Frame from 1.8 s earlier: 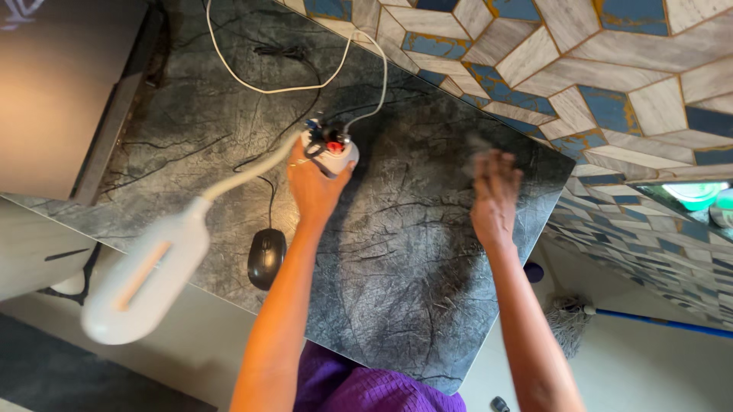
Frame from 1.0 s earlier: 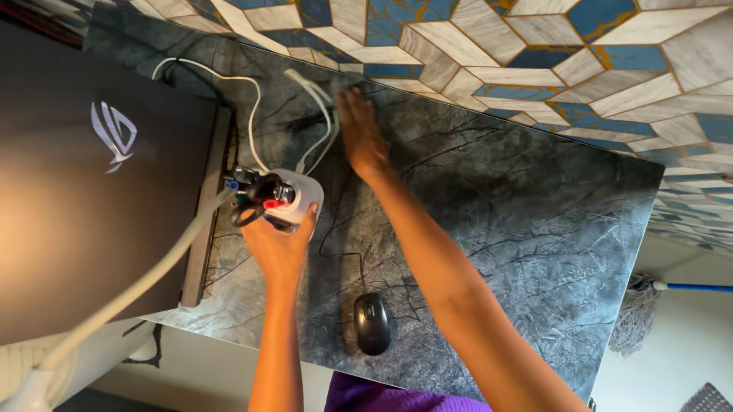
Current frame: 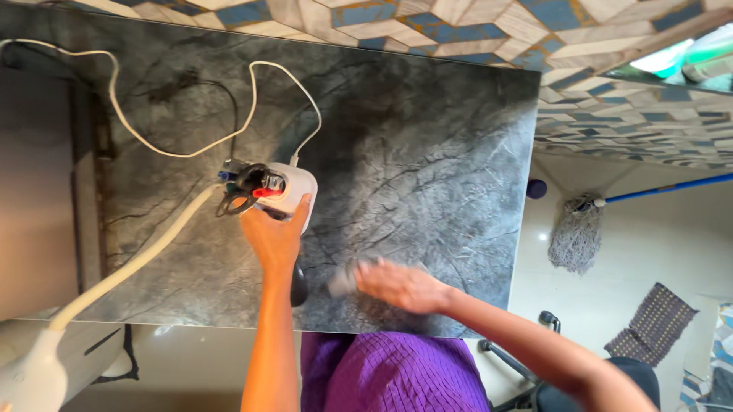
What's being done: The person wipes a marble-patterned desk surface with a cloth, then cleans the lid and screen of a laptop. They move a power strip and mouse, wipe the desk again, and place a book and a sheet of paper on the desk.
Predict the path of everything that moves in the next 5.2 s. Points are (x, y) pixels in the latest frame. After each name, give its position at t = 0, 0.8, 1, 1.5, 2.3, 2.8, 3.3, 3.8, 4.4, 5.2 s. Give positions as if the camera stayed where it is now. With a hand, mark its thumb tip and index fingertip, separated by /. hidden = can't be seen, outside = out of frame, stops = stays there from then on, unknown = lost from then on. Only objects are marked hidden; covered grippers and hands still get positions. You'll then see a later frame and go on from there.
white gooseneck desk lamp with pen holder base: (278, 192) (416, 122) (443, 95) (447, 87) (479, 84) stops
grey cleaning cloth: (347, 279) (456, 206) (451, 228) (457, 229) (406, 265) (374, 287) (406, 302) (460, 282) (527, 260) (388, 266)
black wired mouse: (298, 286) (298, 286) (298, 286) (298, 286) (298, 286) (298, 286) (298, 286) (298, 286) (423, 259) (496, 236)
left hand: (310, 195)/(270, 182) (451, 125)/(413, 106) (475, 99)/(423, 79) (478, 110)/(428, 81) (358, 286)/(339, 266) (323, 380)/(303, 366) (260, 411)/(243, 393) (279, 350)/(260, 328) (442, 284)/(402, 249) (366, 316)/(359, 307)
right hand: (384, 291)/(359, 277) (482, 244)/(463, 216) (475, 261)/(458, 238) (472, 257)/(454, 234) (518, 223)/(517, 191) (398, 325)/(385, 308) (409, 339)/(401, 318) (478, 326)/(463, 295) (557, 280)/(554, 256) (411, 290)/(400, 264)

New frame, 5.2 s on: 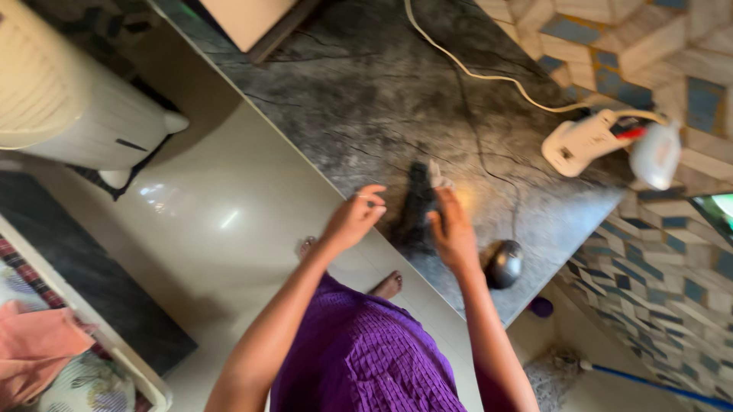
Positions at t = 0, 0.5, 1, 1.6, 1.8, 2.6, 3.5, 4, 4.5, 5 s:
grey cleaning cloth: (433, 183) (422, 50) (254, 3) (268, 27) (280, 13) outside outside outside outside outside
dark grey laptop: (261, 23) (261, 23) (261, 23) outside outside outside outside outside outside outside
left hand: (382, 210)/(378, 204) (230, 110)/(236, 101) outside outside outside outside outside outside outside outside
right hand: (432, 215)/(441, 190) (411, 64)/(427, 37) (273, 31)/(250, 2) (264, 43)/(243, 19) (299, 19)/(271, 8) outside outside outside outside outside

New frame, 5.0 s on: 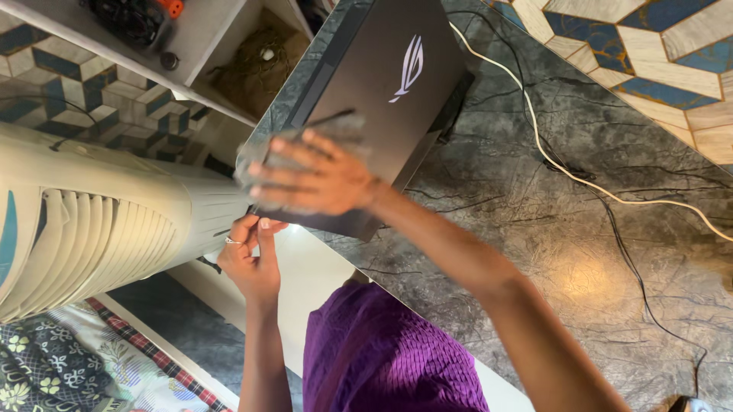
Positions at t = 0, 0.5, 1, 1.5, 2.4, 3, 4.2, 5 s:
grey cleaning cloth: (295, 164) (412, 13) (448, 98) (432, 83) (429, 131) (455, 158) hidden (510, 343)
dark grey laptop: (372, 114) (357, 125) (360, 138) (364, 139) (364, 140) (377, 152) (399, 147) (483, 221)
left hand: (265, 220)/(266, 221) (268, 223)/(268, 225) (269, 224)/(268, 229) (272, 225)/(271, 227) (267, 222)/(265, 229) (278, 247)/(266, 250) (321, 131)/(322, 108) (381, 225)/(373, 230)
right hand: (283, 202)/(256, 187) outside (394, 146)/(421, 110) (391, 114)/(414, 76) (375, 174)/(398, 146) (421, 175)/(436, 153) (351, 254)/(385, 248) (535, 340)/(539, 342)

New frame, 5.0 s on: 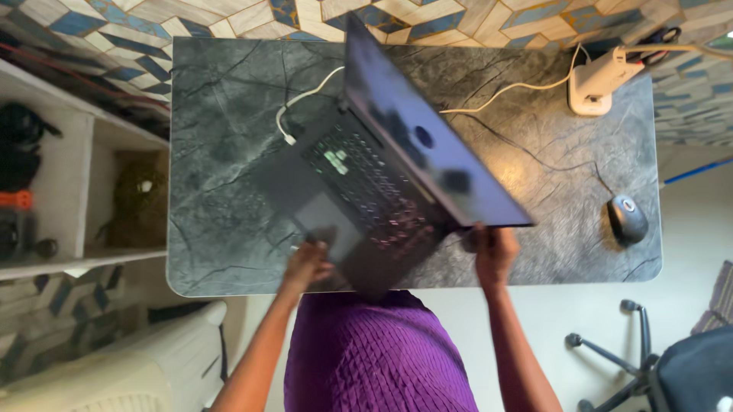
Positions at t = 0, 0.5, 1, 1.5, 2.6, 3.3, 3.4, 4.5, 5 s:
grey cleaning cloth: (470, 240) (558, 165) (534, 220) (443, 212) (435, 258) (267, 221) (270, 160) (257, 75) (287, 107)
dark grey laptop: (384, 177) (456, 158) (445, 156) stops
thin black power cable: (235, 82) (235, 82) (235, 82) (235, 82) (235, 82) (235, 82) (235, 82) (235, 82) (258, 101)
left hand: (322, 242)/(322, 252) (439, 260)/(432, 256) (369, 212)/(377, 213) (283, 221)/(290, 215) (266, 209)/(270, 200) (175, 219)/(164, 202) (175, 221)/(162, 204) (177, 169)/(159, 148) (211, 98)/(211, 87)
right hand: (481, 223)/(485, 223) (563, 147)/(565, 144) (537, 226)/(541, 218) (401, 212)/(413, 190) (432, 264)/(423, 246) (279, 223)/(264, 202) (268, 174)/(268, 145) (251, 100)/(254, 67) (263, 118)/(283, 96)

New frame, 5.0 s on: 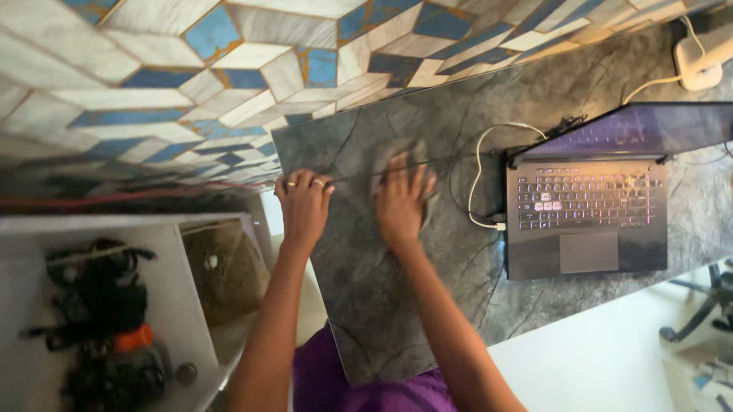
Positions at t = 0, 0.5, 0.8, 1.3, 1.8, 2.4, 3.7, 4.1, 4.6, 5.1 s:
grey cleaning cloth: (403, 172) (495, 102) (474, 93) (307, 155) (352, 263) (429, 177) (727, 267) outside (672, 177) (542, 184)
dark grey laptop: (590, 189) (590, 189) (590, 189) (590, 189) (590, 189) (590, 189) (590, 189) (590, 189) (687, 193) outside
thin black power cable: (372, 174) (394, 159) (380, 157) (368, 182) (377, 174) (370, 187) (465, 179) stops
left hand: (333, 190)/(329, 178) (340, 181)/(335, 181) (333, 181)/(331, 170) (307, 193)/(303, 175) (314, 184)/(316, 184) (312, 198)/(313, 192) (495, 284)/(493, 262) (519, 274)/(514, 258) (535, 255)/(534, 247) (522, 235)/(527, 220)
right hand: (378, 189)/(396, 160) (475, 105)/(512, 102) (458, 96)/(488, 84) (286, 195)/(278, 159) (326, 286)/(317, 254) (397, 191)/(405, 157) outside (699, 249)/(702, 228) (663, 211)/(657, 196) (530, 210)/(517, 192)

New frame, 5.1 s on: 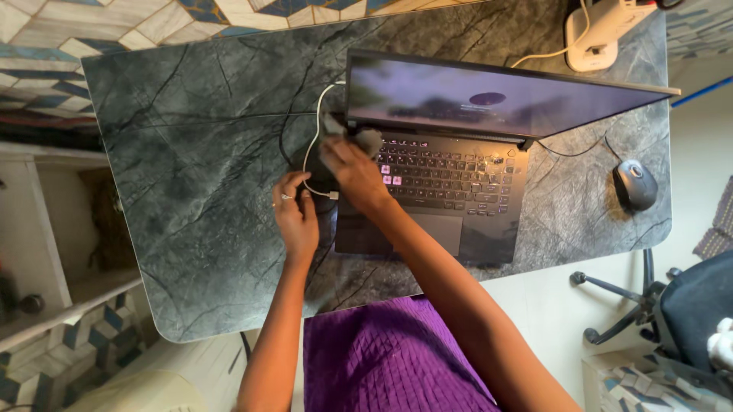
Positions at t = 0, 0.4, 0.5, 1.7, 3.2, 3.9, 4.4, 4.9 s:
grey cleaning cloth: (349, 140) (298, 142) (303, 148) (299, 140) (312, 137) (318, 127) (390, 192) (573, 162)
left hand: (305, 190)/(308, 173) (291, 158)/(281, 142) (316, 146)/(311, 129) (326, 164)/(323, 142) (338, 150)/(335, 134) (343, 149)/(341, 128) (373, 208)/(381, 181) (427, 217)/(428, 184)
right hand: (336, 167)/(319, 145) (337, 203)/(313, 161) (361, 196)/(344, 161) (440, 198)/(431, 175) (442, 199)/(432, 178) (445, 203)/(435, 178) (396, 200)/(394, 174) (565, 168)/(577, 151)

